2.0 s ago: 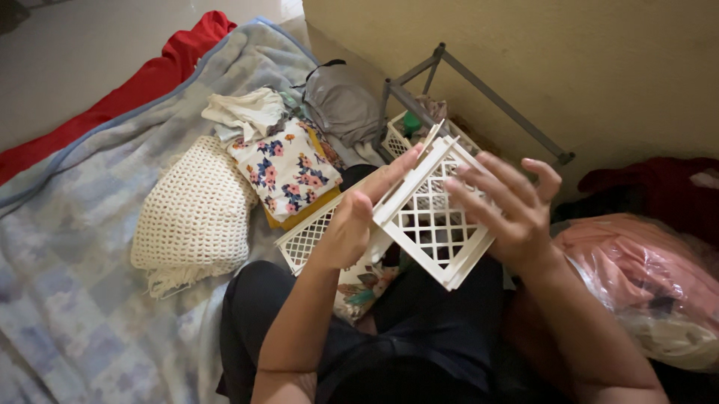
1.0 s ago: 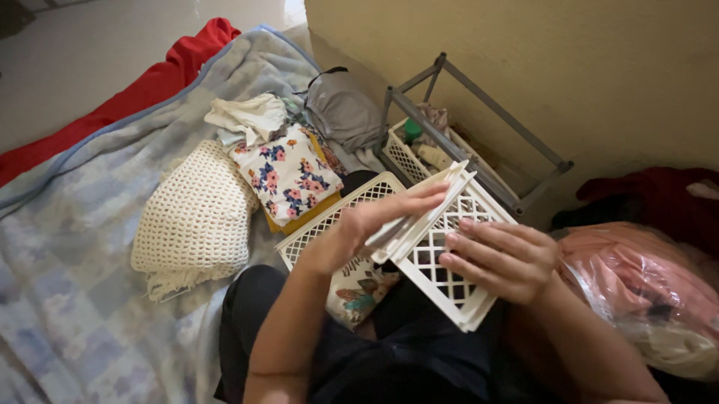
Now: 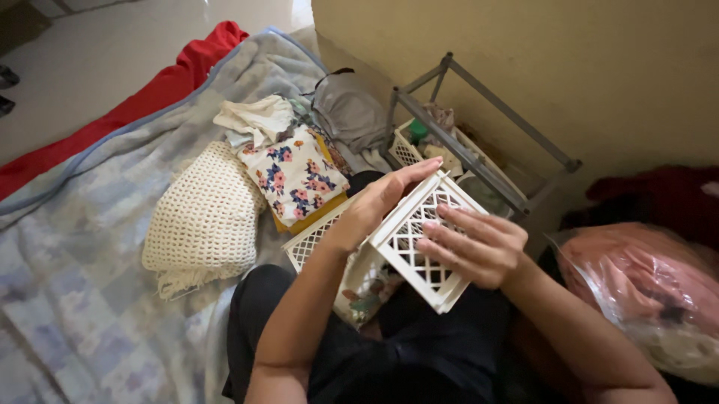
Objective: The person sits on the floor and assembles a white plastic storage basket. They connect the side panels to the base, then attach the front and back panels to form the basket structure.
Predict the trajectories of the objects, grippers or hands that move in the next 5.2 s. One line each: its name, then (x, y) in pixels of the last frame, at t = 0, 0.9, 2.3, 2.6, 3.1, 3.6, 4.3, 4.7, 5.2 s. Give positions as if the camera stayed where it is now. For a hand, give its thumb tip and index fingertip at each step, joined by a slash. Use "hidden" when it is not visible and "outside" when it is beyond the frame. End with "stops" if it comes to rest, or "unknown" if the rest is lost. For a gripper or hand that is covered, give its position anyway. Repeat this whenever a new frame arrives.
white plastic basket body: (427, 238) (437, 198) (440, 201) (460, 175) (519, 135) (533, 131) (521, 118) (462, 157) (457, 189)
left hand: (395, 179)/(434, 164) (379, 190)/(390, 136) (470, 226)/(436, 149) (441, 278)/(438, 175) (426, 207)/(426, 150) (386, 189)/(435, 152) (377, 190)/(420, 148) (391, 141)/(413, 131) (390, 139)/(408, 121)
right hand: (429, 251)/(422, 239) (482, 175)/(489, 156) (496, 206)/(489, 193) (492, 240)/(492, 217) (491, 249)/(496, 188) (499, 234)/(517, 153) (476, 230)/(487, 159) (482, 187)/(491, 145) (470, 186)/(470, 180)

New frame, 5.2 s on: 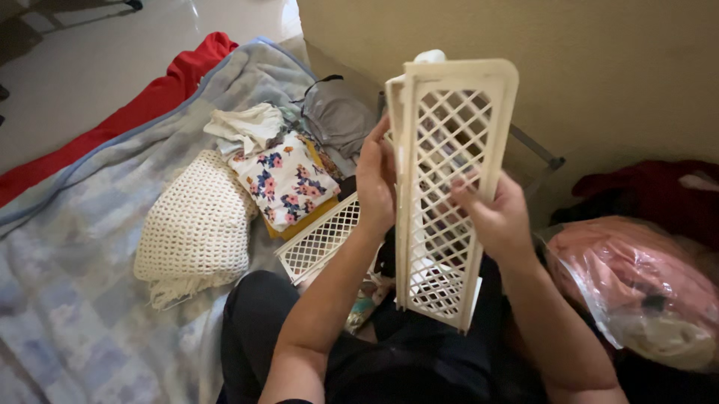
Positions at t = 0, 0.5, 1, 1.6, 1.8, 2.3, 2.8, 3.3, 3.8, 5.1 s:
white plastic basket body: (444, 191) (446, 181) (442, 182) (453, 188) (450, 185) (443, 193) (430, 216) (477, 165) (492, 161) (453, 149)
left hand: (376, 144)/(394, 126) (363, 171)/(384, 112) (389, 185)/(390, 137) (420, 198)/(409, 154) (416, 188)/(403, 146) (407, 181)/(398, 147) (365, 138)/(414, 98) (358, 122)/(374, 71) (393, 216)/(395, 169) (367, 142)/(389, 101)
right hand: (456, 188)/(455, 182) (444, 209)/(483, 166) (450, 212)/(463, 184) (462, 204)/(469, 188) (451, 209)/(467, 188) (446, 201)/(456, 187) (448, 220)/(450, 207) (521, 145)/(523, 128) (598, 89)/(603, 76) (466, 157)/(494, 98)

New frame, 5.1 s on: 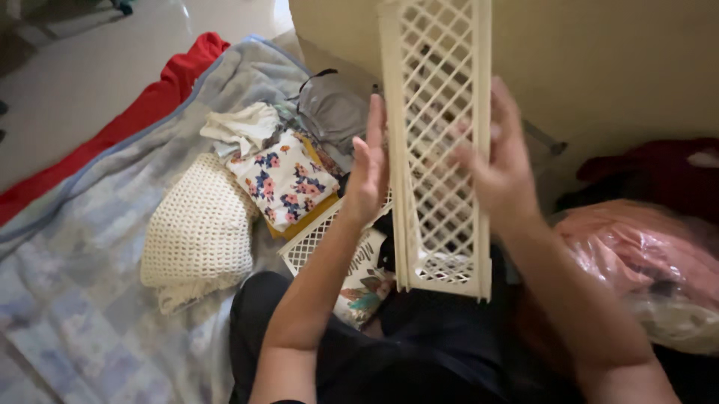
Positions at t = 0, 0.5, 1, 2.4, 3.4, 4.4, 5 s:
white plastic basket body: (438, 146) (471, 134) (459, 113) (462, 115) (452, 105) (437, 108) (419, 111)
white lattice side panel: (326, 233) (326, 233) (326, 233) (378, 180) (515, 115) (500, 91) (477, 90)
left hand: (354, 141)/(376, 98) (423, 218)/(362, 144) (362, 136)/(374, 134) (326, 232)/(329, 211) (392, 173)/(404, 171) (365, 164)/(376, 162) (360, 163)/(370, 159)
right hand: (456, 151)/(482, 90) (485, 96)/(527, 61) (433, 135)/(444, 111) (400, 236)/(390, 215) (498, 112)/(493, 109) (524, 92)/(512, 85) (526, 87)/(519, 81)

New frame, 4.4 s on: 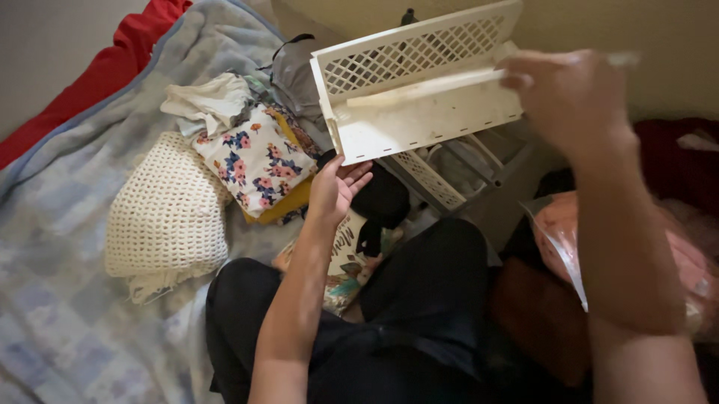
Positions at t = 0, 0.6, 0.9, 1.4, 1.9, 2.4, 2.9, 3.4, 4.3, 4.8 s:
white plastic basket body: (418, 90) (398, 93) (411, 105) (435, 137) (394, 151) (362, 132) (353, 125) (366, 123) (361, 148) (362, 145)
white lattice side panel: (483, 81) (457, 82) (522, 74) (579, 103) (550, 107) (463, 101) (460, 108) (463, 108) (454, 113) (480, 116)
left hand: (340, 155)/(353, 152) (335, 152)/(347, 147) (356, 177)/(367, 164) (372, 125)/(399, 137) (363, 184)/(371, 152) (334, 208)/(292, 120) (338, 214)/(293, 121) (344, 213)/(327, 133) (330, 163)/(320, 117) (326, 169)/(317, 117)
right hand: (513, 78)/(499, 68) (515, 74)/(506, 67) (557, 76)/(565, 20) (602, 120)/(603, 103) (551, 123)/(545, 128) (471, 127)/(467, 136) (466, 134)/(465, 146) (472, 121)/(469, 135) (520, 183)/(471, 154) (520, 223)/(478, 184)

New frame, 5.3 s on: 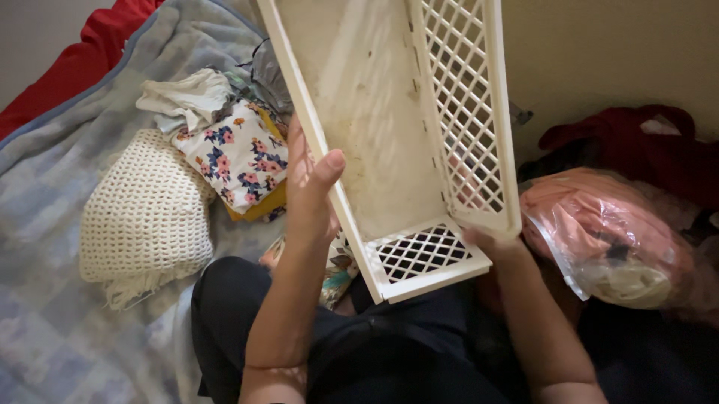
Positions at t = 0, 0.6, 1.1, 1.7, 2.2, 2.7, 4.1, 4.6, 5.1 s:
white plastic basket body: (368, 135) (382, 137) (359, 139) (380, 159) (373, 132) (377, 132) (387, 137) (407, 129) (410, 121)
white lattice side panel: (466, 101) (475, 133) (437, 131) (441, 117) (504, 113) (482, 111) (459, 114) (472, 110) (469, 98)
left hand: (340, 158)/(317, 96) (356, 161)/(329, 100) (347, 157)/(327, 128) (368, 166)/(353, 140) (350, 159)/(336, 120) (363, 160)/(335, 112) (373, 164)/(345, 120) (382, 128)/(379, 110) (390, 112)/(381, 100)
right hand: (489, 207)/(462, 165) (487, 206)/(480, 154) (458, 188)/(460, 185) (441, 157)/(434, 153) (540, 183)/(474, 134) (518, 181)/(461, 127) (488, 182)/(480, 154) (498, 145)/(494, 118) (493, 130)/(490, 102)

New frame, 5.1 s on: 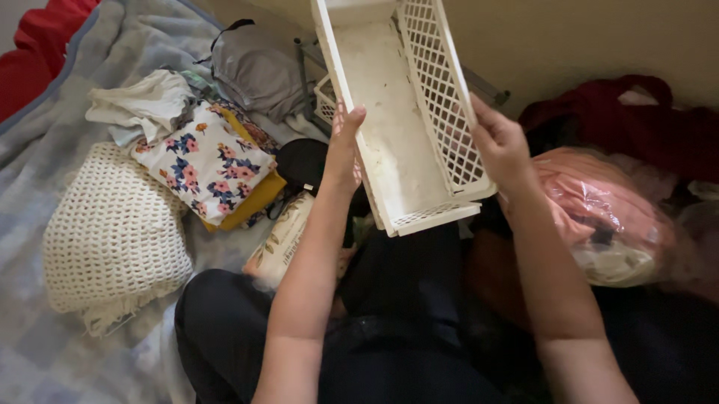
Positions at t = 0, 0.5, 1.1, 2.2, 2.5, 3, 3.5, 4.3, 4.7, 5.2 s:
white plastic basket body: (382, 118) (388, 120) (391, 119) (402, 120) (417, 139) (443, 151) (446, 147) (449, 174) (428, 170) (437, 178)
white lattice side panel: (444, 90) (447, 92) (456, 97) (454, 104) (480, 128) (526, 129) (521, 122) (537, 157) (528, 161) (527, 159)
left hand: (359, 111)/(350, 95) (372, 122)/(348, 97) (375, 117)/(348, 96) (382, 127)/(353, 101) (396, 169)/(368, 121) (445, 251)/(379, 145) (448, 267)/(381, 154) (416, 308)/(381, 178) (402, 295)/(368, 174) (414, 304)/(384, 186)
right hand: (470, 124)/(466, 93) (475, 132)/(456, 141) (480, 151)/(454, 155) (466, 180)/(442, 165) (497, 181)/(470, 161) (555, 159)/(544, 131) (550, 157)/(544, 130) (581, 165)/(579, 138) (576, 167)/(574, 141) (575, 161)/(576, 137)

